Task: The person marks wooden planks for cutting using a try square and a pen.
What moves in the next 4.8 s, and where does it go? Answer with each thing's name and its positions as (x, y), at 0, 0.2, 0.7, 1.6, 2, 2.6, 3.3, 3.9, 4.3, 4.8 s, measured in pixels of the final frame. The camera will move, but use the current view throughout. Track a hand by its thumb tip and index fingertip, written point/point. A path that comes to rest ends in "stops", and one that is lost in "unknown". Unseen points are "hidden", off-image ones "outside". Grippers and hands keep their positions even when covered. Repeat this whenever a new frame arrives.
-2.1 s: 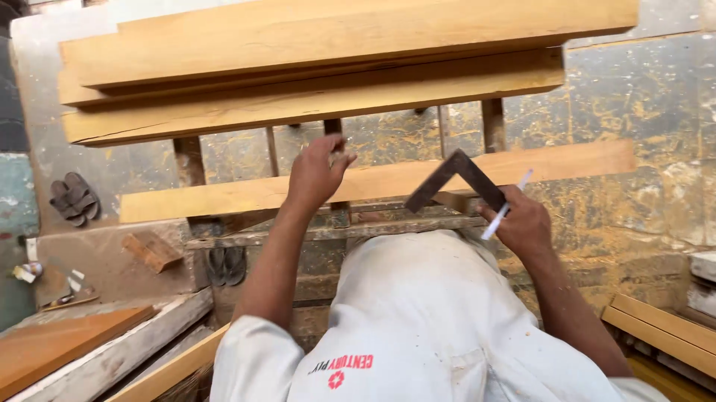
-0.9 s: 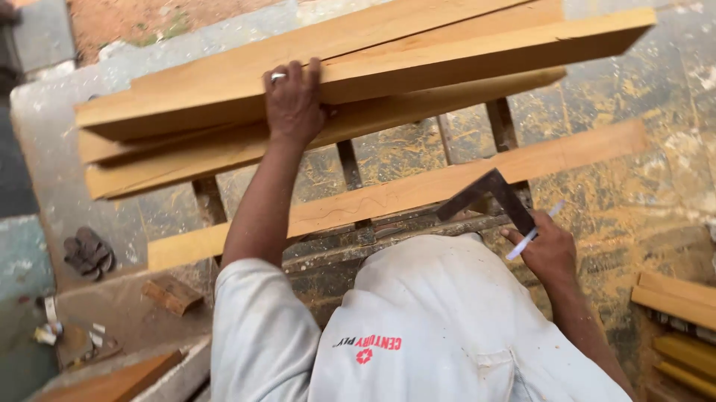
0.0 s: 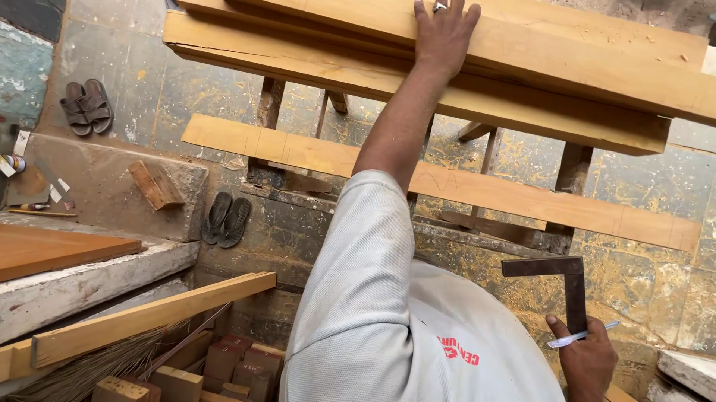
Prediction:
metal try square: (571, 269) (567, 262) (567, 296) (531, 263) (547, 238) (560, 233) outside (647, 309) (553, 348) (542, 296)
white pen: (582, 335) (569, 325) (571, 359) (535, 320) (543, 298) (557, 295) outside (614, 326) (550, 333) (492, 340)
pencil-marked flat wooden plank: (442, 183) (442, 183) (435, 136) (441, 167) (474, 175) (429, 159) (435, 169) (450, 125) stops
wooden plank with squared pencil lines: (481, 39) (488, 26) stops
left hand: (449, 50)/(474, 8) (479, 94)/(481, 58) (444, 160)/(450, 123) (393, 173)/(406, 136) (388, 179)/(393, 155) (381, 163)/(391, 144) (387, 171)/(375, 150) (367, 164)/(359, 121) (350, 226)/(348, 192) (303, 126)/(282, 84)
right hand: (549, 319)/(570, 333) (544, 315)/(565, 322) (543, 340)/(558, 350) (516, 310)/(528, 317) (526, 286)/(536, 290) (533, 280)/(546, 285) outside unknown

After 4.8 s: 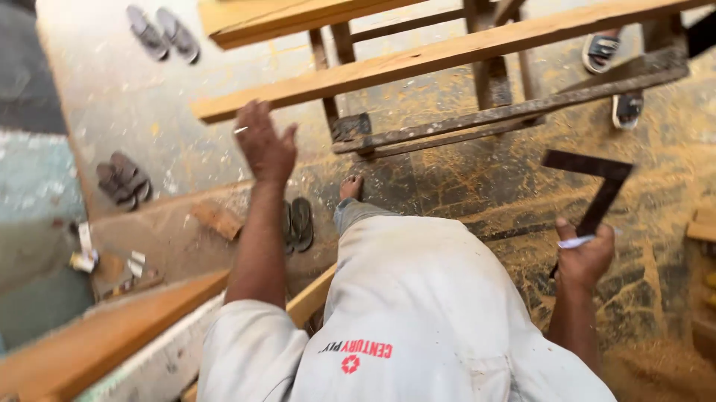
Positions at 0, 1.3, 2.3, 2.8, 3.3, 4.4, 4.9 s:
metal try square: (613, 173) (604, 191) (582, 242) (570, 341) (587, 337) (475, 334) (400, 215)
white pen: (575, 241) (568, 250) (550, 290) (533, 364) (546, 351) (442, 311) (406, 171)
pencil-marked flat wooden plank: (447, 54) (487, 91) (611, 57) (694, 33) (710, 154) (711, 140) hidden
left hand: (298, 127)/(263, 101) (258, 126)/(273, 133) unknown
right hand: (557, 219)/(580, 229) (552, 229)/(558, 235) (545, 270)/(544, 282) (529, 347)/(522, 359) (543, 333)/(537, 348) (454, 300)/(438, 307) (417, 180)/(401, 175)

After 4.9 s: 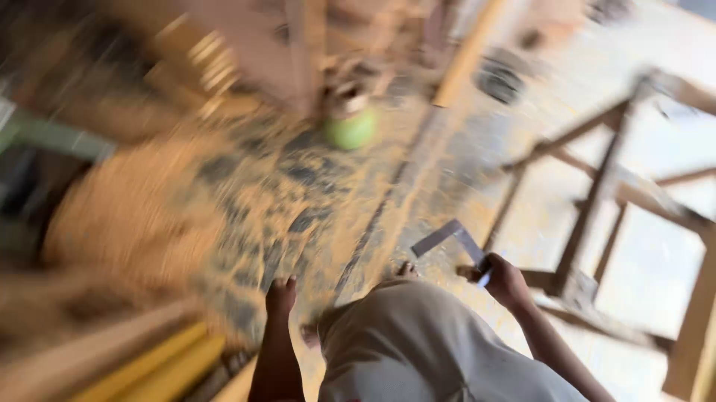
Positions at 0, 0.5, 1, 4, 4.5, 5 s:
metal try square: (456, 229) (574, 328) (663, 351) outside stops
white pen: (484, 278) (559, 381) (600, 373) hidden hidden hidden
left hand: (298, 277)/(286, 280) (432, 244)/(423, 237) (518, 197)/(509, 188) (574, 208)/(561, 200) (580, 209)/(568, 200) (576, 213)/(565, 205)
right hand: (469, 275)/(483, 271) (542, 358)/(552, 378) (601, 346)/(598, 368) unknown

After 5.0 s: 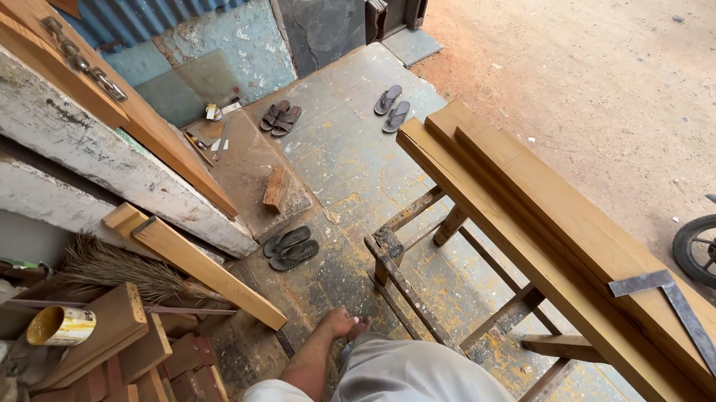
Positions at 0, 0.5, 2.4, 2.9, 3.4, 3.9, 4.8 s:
metal try square: (666, 281) (666, 281) (666, 281) (666, 281) (666, 281) (677, 287) outside
wooden plank with squared pencil lines: (599, 266) (599, 266) (599, 266) (599, 266) (599, 266) (599, 266) (630, 322)
left hand: (359, 321)/(349, 319) (355, 334)/(345, 333) (353, 338)/(341, 340) (368, 351)/(355, 347) (360, 359)/(348, 359) (369, 326)/(357, 325) (567, 323)/(620, 299)

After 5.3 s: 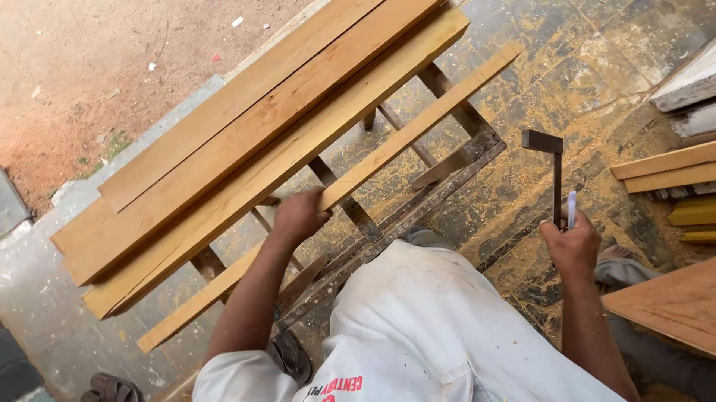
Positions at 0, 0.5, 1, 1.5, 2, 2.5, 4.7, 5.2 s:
metal try square: (557, 148) (507, 138) (512, 126) outside (509, 56) (531, 43) (528, 158) (561, 114)
white pen: (572, 210) (543, 193) (549, 182) (519, 0) hidden hidden hidden hidden
wooden plank with squared pencil lines: (333, 195) (304, 204) stops
yellowish cracked wooden plank: (285, 162) (285, 162) (270, 167) (276, 163) (287, 171) (280, 173) (220, 267) (251, 273)
left hand: (326, 213)/(322, 187) (273, 175)/(254, 169) (277, 191)/(242, 174) (288, 204)/(273, 200) (258, 217)/(239, 192) (247, 215)/(245, 193) (69, 378)/(66, 356) (287, 245)/(250, 248)
right hand: (546, 224)/(557, 218) (520, 212)/(532, 201) (524, 201)/(534, 188) (481, 37)/(487, 31) (489, 33)/(494, 31) (503, 25)/(504, 24) (523, 115)/(511, 119) unknown

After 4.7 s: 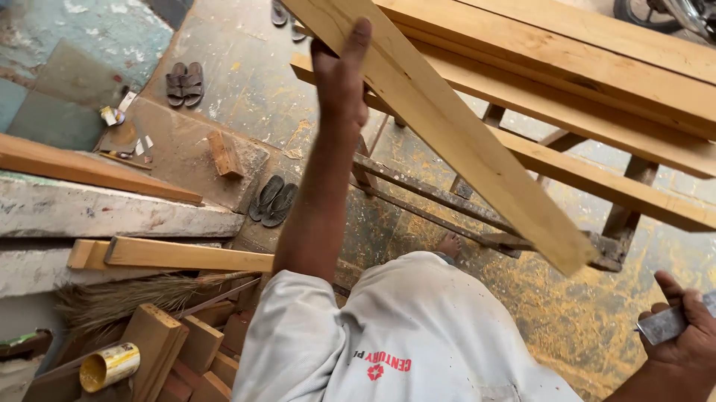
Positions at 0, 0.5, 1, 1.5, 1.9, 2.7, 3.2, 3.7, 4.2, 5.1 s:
metal try square: (669, 324) (711, 338) outside outside outside outside outside outside (690, 339) outside
yellowish cracked wooden plank: (431, 106) (509, 121) (528, 164) (510, 161) (486, 154) (495, 155) (510, 168) (517, 165) stops
plain smooth wooden plank: (515, 92) (515, 92) (515, 92) (515, 92) (515, 92) (515, 92) (515, 92) (517, 103) (518, 105) (494, 128)
left hand: (362, 26)/(349, 19) (552, 137)/(533, 109) (526, 175)/(530, 159) (457, 131)/(423, 141) (450, 122)/(441, 121) (484, 148)/(452, 116) (511, 189)/(516, 141) (493, 110)/(498, 103) (499, 104)/(510, 100) (480, 146)/(482, 113)

